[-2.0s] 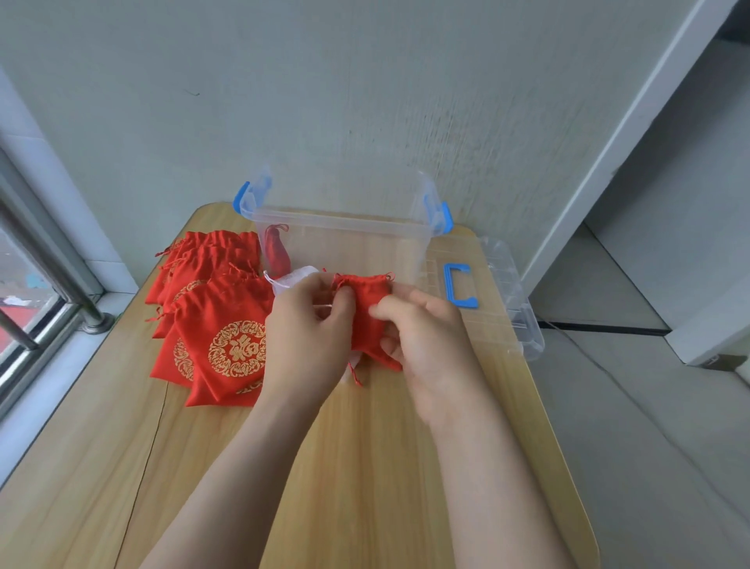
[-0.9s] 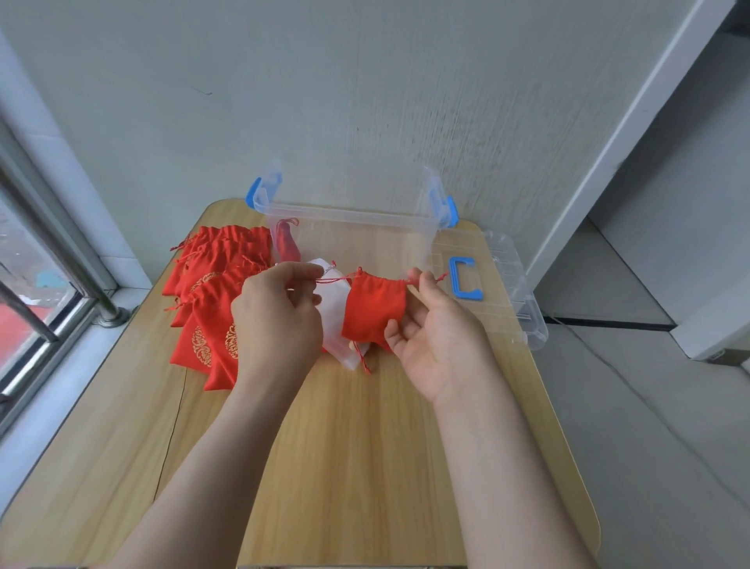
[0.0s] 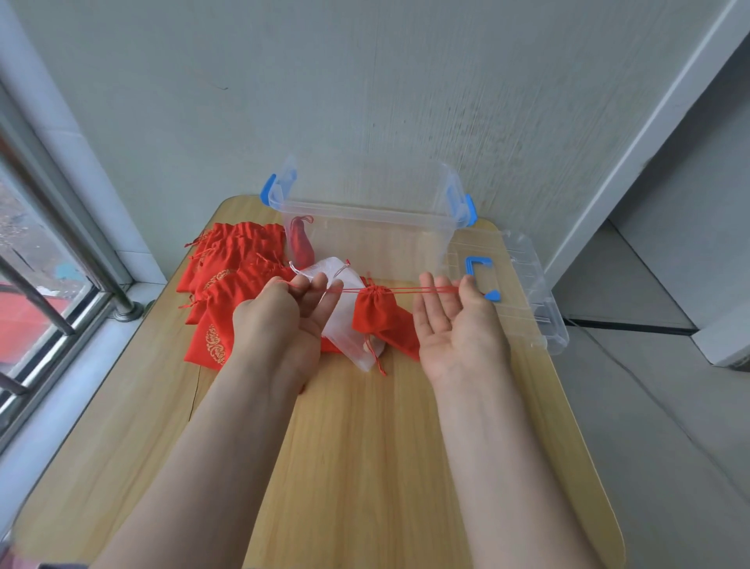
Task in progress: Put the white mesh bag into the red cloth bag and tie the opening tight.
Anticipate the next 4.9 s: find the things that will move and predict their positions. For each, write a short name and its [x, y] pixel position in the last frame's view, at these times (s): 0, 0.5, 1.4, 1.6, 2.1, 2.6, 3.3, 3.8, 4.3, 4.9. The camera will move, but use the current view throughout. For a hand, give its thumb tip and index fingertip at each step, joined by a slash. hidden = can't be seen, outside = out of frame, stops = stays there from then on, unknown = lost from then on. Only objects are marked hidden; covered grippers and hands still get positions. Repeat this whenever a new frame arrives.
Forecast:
small red drawstring pouch: [374, 311] [369, 358] [360, 374] [357, 374] [369, 372] [360, 370] [365, 343] [380, 344] [392, 336] [385, 343]
left hand: [294, 291]/[295, 279] [324, 259]/[329, 251] [375, 289]/[382, 313] [383, 300]/[379, 329] [391, 306]/[390, 324] [370, 314]/[377, 330] [368, 311]/[371, 306] [381, 289]/[385, 304] [333, 304]/[353, 312] [382, 284]/[383, 346]
right hand: [457, 276]/[443, 279] [403, 266]/[393, 279] [415, 270]/[404, 290] [404, 260]/[397, 277] [407, 274]/[399, 269] [378, 319]/[368, 306] [391, 288]/[381, 303] [403, 281]/[393, 294] [425, 311]/[411, 319] [412, 313]/[400, 331]

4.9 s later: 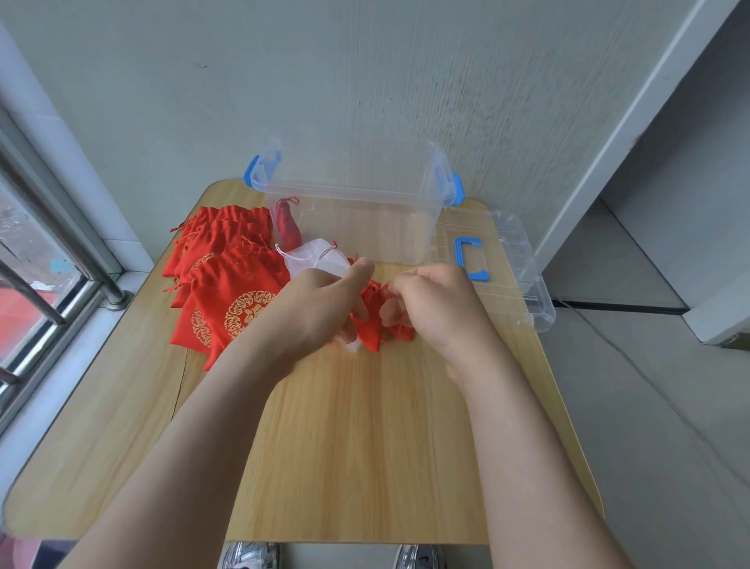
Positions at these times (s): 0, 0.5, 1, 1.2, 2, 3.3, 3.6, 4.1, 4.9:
small red drawstring pouch: [369, 320] [375, 300] [376, 299] [367, 305] [361, 322] [370, 303] [367, 304] [353, 305] [359, 310]
left hand: [365, 261]/[367, 323] [361, 265]/[357, 302] [351, 252]/[359, 274] [353, 246]/[357, 256] [360, 255]/[363, 287] [372, 278]/[376, 300] [365, 282]/[366, 302] [375, 309]/[373, 329] [369, 282]/[363, 307]
right hand: [396, 291]/[384, 308] [391, 270]/[386, 289] [384, 265]/[389, 289] [380, 267]/[385, 292] [372, 266]/[360, 269] [389, 264]/[379, 273] [402, 271]/[379, 278] [395, 281]/[383, 276] [408, 272]/[406, 248]

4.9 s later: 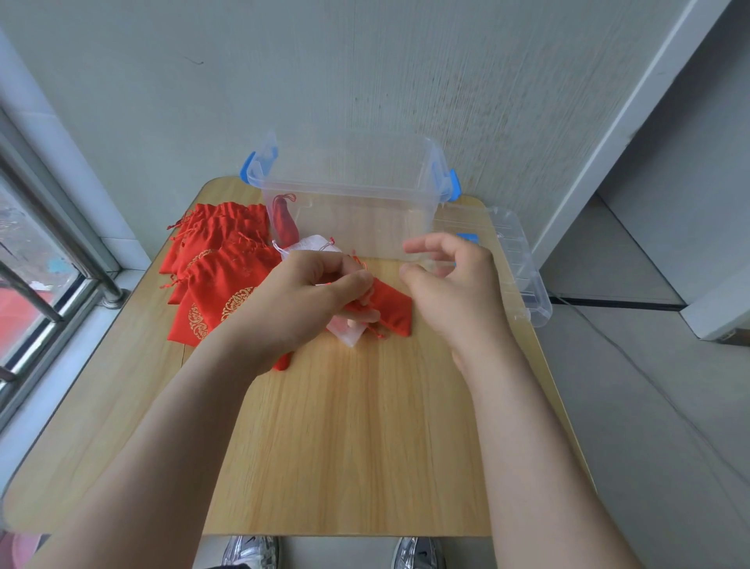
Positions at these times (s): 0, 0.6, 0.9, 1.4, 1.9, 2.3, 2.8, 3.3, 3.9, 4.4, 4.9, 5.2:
small red drawstring pouch: [355, 305] [359, 299] [357, 301] [375, 314] [366, 286] [374, 306] [367, 322] [372, 307] [359, 313] [361, 315] [370, 317] [367, 309]
left hand: [365, 276]/[359, 302] [360, 277]/[362, 297] [362, 277]/[366, 300] [374, 296]/[371, 304] [375, 281]/[355, 267] [375, 282]/[378, 271] [349, 280]/[356, 308] [345, 259]/[362, 284] [343, 224]/[347, 281] [378, 246]/[368, 275] [391, 286]/[395, 263] [388, 268]/[393, 248]
right hand: [404, 267]/[402, 243] [380, 285]/[368, 270] [369, 292]/[361, 276] [375, 292]/[363, 297] [382, 282]/[379, 282] [384, 280]/[385, 282] [365, 295]/[366, 291] [379, 284]/[380, 286] [372, 285]/[371, 286] [365, 275]/[372, 277] [378, 284]/[381, 280] [381, 276]/[382, 274]

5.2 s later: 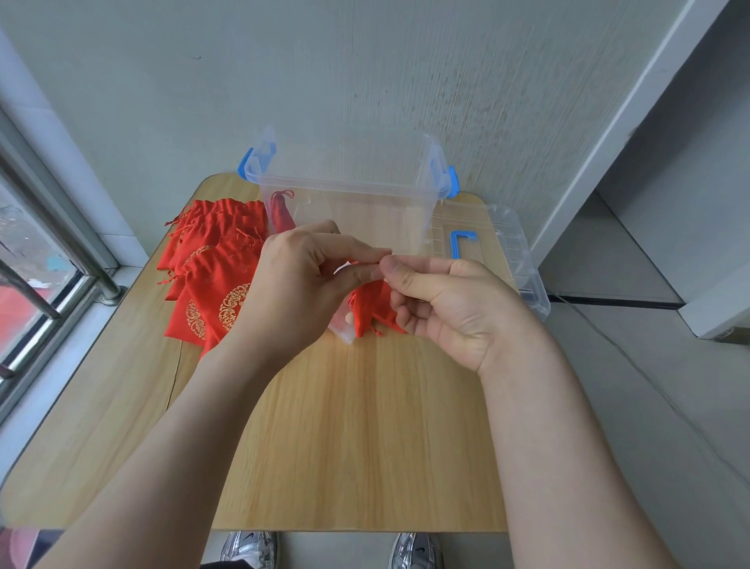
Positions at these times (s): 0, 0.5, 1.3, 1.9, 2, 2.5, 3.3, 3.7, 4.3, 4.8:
small red drawstring pouch: [364, 305] [360, 299] [366, 293] [367, 300] [367, 306] [348, 322] [378, 310] [369, 299] [381, 302] [364, 310]
left hand: [386, 264]/[391, 244] [367, 249]/[374, 248] [355, 270]/[351, 267] [333, 275]/[352, 261] [356, 288]/[379, 251] [383, 284]/[382, 285] [366, 272]/[365, 278] [349, 249]/[347, 265] [352, 270]/[358, 275] [315, 246]/[330, 254]
right hand: [379, 272]/[380, 270] [387, 262]/[379, 260] [401, 267]/[393, 272] [387, 265]/[388, 288] [391, 269]/[388, 295] [398, 272]/[393, 290] [419, 255]/[401, 270] [393, 261]/[381, 288] [411, 257]/[414, 263] [379, 289]/[392, 277]

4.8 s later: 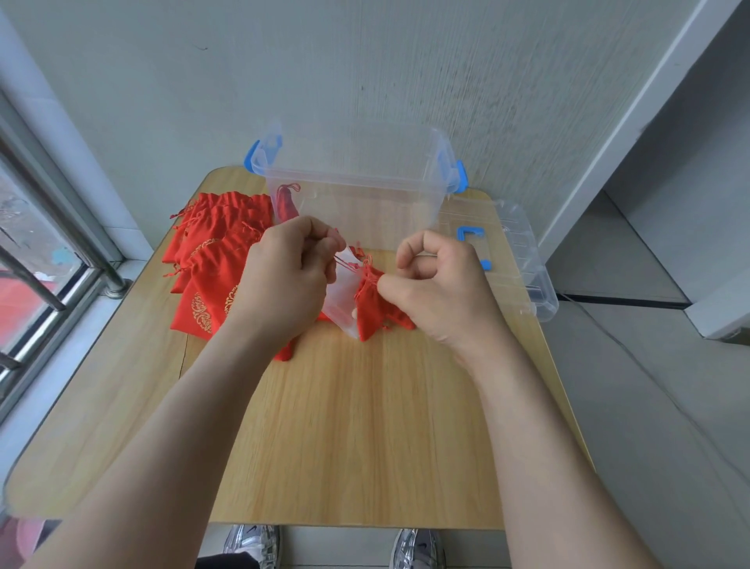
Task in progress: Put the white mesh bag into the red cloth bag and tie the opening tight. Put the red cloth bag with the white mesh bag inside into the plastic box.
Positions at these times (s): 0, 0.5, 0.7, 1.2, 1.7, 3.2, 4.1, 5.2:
small red drawstring pouch: [371, 305] [381, 299] [377, 303] [357, 306] [367, 294] [332, 291] [324, 270] [321, 134]
left hand: [322, 239]/[338, 248] [339, 239]/[366, 245] [375, 251]/[383, 273] [377, 255]/[354, 269] [358, 257]/[361, 254] [290, 236]/[300, 230] [332, 256]/[337, 253] [283, 261]/[302, 251]
right hand: [387, 284]/[401, 271] [404, 260]/[420, 251] [396, 260]/[411, 250] [395, 248]/[412, 240] [392, 240]/[383, 227] [359, 260]/[323, 248] [348, 240]/[340, 232] [314, 130]/[318, 146]

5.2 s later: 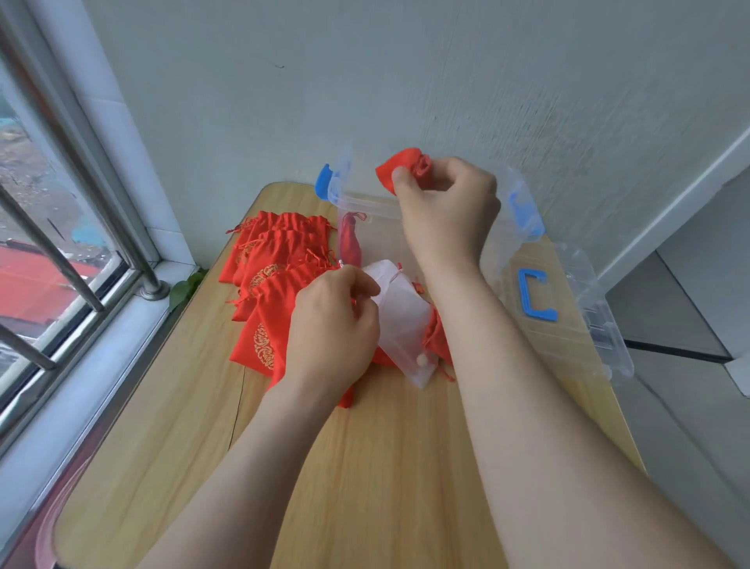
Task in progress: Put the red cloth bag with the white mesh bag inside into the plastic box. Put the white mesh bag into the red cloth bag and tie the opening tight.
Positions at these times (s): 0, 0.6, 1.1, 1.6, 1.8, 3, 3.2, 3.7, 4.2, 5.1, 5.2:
small red drawstring pouch: [401, 168] [368, 240] stops
small red drawstring pouch: [437, 337] [437, 337] [453, 349] [448, 348] [444, 332] [458, 348] [459, 361] [446, 359] [462, 384] [433, 398] [433, 399]
left hand: [355, 301]/[376, 291] [395, 308]/[376, 296] [431, 361]/[433, 365] [435, 337]/[450, 360] [435, 289]/[451, 322] [395, 290]/[414, 299] [393, 288]/[417, 293] [365, 271]/[400, 270] [396, 277]/[442, 290] [471, 316]/[463, 360] [477, 327]/[469, 371]
right hand: [407, 169]/[408, 186] [479, 262]/[455, 249] [462, 352]/[449, 340] [479, 337]/[465, 314] [483, 326]/[475, 306] [509, 328]/[502, 350] [510, 333]/[499, 349] [543, 338]/[542, 329] [560, 312]/[557, 304] [490, 291]/[466, 290] [491, 298]/[467, 296]

